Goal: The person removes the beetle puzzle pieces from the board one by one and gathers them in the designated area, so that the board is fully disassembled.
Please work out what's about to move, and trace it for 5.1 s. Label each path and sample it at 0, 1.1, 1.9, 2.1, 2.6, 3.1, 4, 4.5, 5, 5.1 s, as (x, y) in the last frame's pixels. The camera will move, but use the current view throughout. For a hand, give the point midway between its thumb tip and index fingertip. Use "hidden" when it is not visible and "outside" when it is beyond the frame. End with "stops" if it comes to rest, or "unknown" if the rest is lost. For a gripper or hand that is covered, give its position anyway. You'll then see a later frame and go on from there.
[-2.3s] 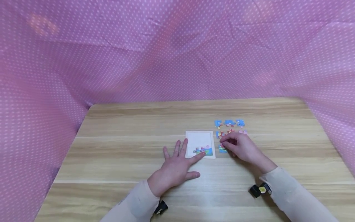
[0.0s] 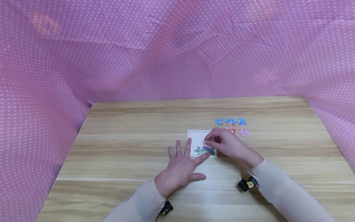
green edge puzzle piece: (201, 150) (201, 150) (200, 151) (200, 151) (200, 150) (202, 145) (206, 143) (221, 143) (230, 144) (232, 144)
right hand: (203, 143) (195, 146) (195, 149) (195, 149) (195, 148) (197, 141) (201, 139) (216, 137) (225, 139) (226, 140)

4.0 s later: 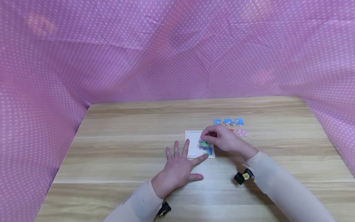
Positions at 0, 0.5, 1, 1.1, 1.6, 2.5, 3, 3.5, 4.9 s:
green edge puzzle piece: (204, 143) (218, 142) (227, 144) (229, 144) (234, 146) (232, 146) (232, 146) hidden hidden
blue corner puzzle piece with pink tab: (208, 151) (208, 151) (208, 151) (208, 151) (208, 151) (208, 151) (208, 151) (208, 151) (204, 145)
right hand: (199, 139) (214, 137) (222, 139) (224, 140) (228, 141) (227, 141) (226, 141) (217, 141) (200, 143)

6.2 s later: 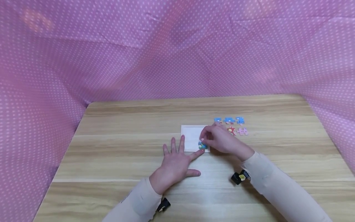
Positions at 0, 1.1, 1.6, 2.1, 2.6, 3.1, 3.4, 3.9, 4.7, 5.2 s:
blue corner puzzle piece with pink tab: (203, 145) (209, 142) (215, 141) (222, 142) (230, 142) (238, 142) (241, 143) (247, 144) stops
right hand: (199, 141) (206, 138) (212, 137) (218, 136) (227, 136) (234, 136) (238, 137) (243, 138) stops

